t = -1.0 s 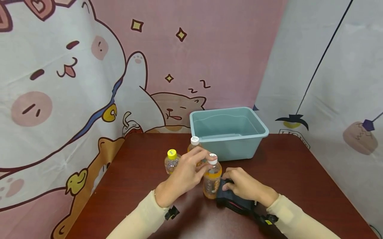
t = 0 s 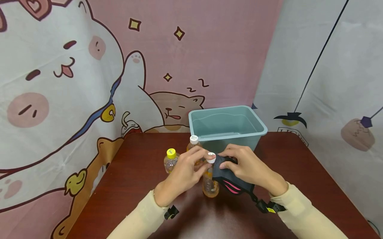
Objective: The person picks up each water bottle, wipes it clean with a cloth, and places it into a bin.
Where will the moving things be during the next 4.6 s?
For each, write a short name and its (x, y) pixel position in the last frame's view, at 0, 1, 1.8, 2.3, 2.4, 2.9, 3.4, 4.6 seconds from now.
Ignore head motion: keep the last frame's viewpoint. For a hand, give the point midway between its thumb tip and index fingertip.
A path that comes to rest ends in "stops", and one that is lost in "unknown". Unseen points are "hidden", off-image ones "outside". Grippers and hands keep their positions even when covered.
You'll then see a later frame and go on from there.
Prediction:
dark gray and pink cloth: (230, 178) (234, 194) (235, 199) (232, 193) (233, 190) (229, 178) (230, 179) (230, 188)
right hand: (222, 164) (226, 181) (224, 187) (226, 178) (226, 175) (223, 165) (226, 166) (226, 175)

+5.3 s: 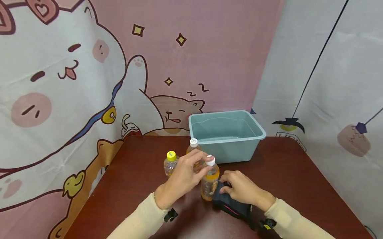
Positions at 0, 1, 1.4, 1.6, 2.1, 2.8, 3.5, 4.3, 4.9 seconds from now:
dark gray and pink cloth: (231, 202) (227, 183) (231, 182) (233, 183) (234, 183) (229, 183) (230, 185) (230, 199) (232, 204)
right hand: (222, 188) (224, 170) (230, 169) (232, 169) (233, 170) (224, 168) (226, 173) (226, 188) (224, 194)

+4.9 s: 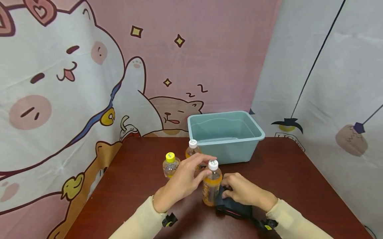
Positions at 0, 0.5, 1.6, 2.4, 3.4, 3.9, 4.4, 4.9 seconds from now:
dark gray and pink cloth: (232, 204) (228, 193) (230, 187) (233, 202) (230, 194) (226, 184) (226, 184) (233, 193)
right hand: (224, 194) (226, 180) (223, 172) (223, 193) (224, 179) (221, 168) (222, 170) (225, 178)

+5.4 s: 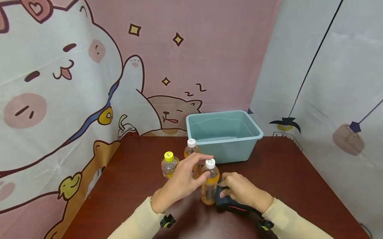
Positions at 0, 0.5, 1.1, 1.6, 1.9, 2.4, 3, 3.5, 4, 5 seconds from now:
white-capped bottle with orange label: (209, 185) (210, 184) (210, 184) (208, 186) (209, 185) (211, 182) (210, 159) (197, 115) (206, 108) (221, 119)
dark gray and pink cloth: (230, 202) (230, 204) (233, 192) (229, 185) (230, 185) (236, 186) (244, 185) (241, 186) (238, 186) (243, 192)
left hand: (216, 166) (216, 166) (215, 167) (217, 167) (218, 167) (217, 162) (205, 133) (190, 86) (208, 79) (225, 101)
right hand: (222, 192) (221, 193) (223, 179) (222, 168) (223, 169) (230, 169) (241, 169) (239, 171) (236, 171) (239, 179)

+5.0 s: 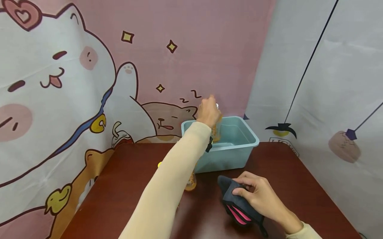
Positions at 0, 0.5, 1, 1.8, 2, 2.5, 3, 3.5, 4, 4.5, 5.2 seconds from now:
white-capped bottle with orange label: (217, 126) (213, 130) (210, 133) (207, 134) stops
dark gray and pink cloth: (239, 202) (239, 204) (238, 205) (237, 206) (236, 206) (234, 204) (236, 202) (233, 201) (227, 197) (224, 189) (219, 190)
yellow-capped bottle with yellow label: (160, 166) (160, 166) (160, 166) (160, 166) (160, 166) (160, 166) (160, 166) (176, 190) (191, 193) (202, 193) (205, 194)
left hand: (220, 108) (218, 118) (215, 120) (214, 107) (210, 112) (188, 138) (171, 168) (181, 174) (198, 175) (211, 174) (214, 171)
right hand: (236, 188) (236, 190) (235, 192) (232, 193) (231, 194) (229, 192) (232, 189) (229, 188) (225, 185) (222, 174) (216, 173)

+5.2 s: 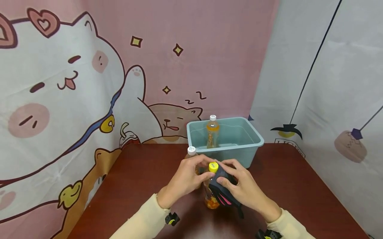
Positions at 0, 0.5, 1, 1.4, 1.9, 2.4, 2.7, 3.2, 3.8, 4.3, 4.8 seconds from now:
dark gray and pink cloth: (224, 188) (224, 188) (226, 189) (225, 193) (227, 205) (227, 207) (227, 205) (229, 192) (229, 184) stops
right hand: (221, 171) (221, 171) (224, 174) (225, 183) (223, 195) (224, 199) (223, 193) (226, 180) (227, 173) (222, 171) (224, 174)

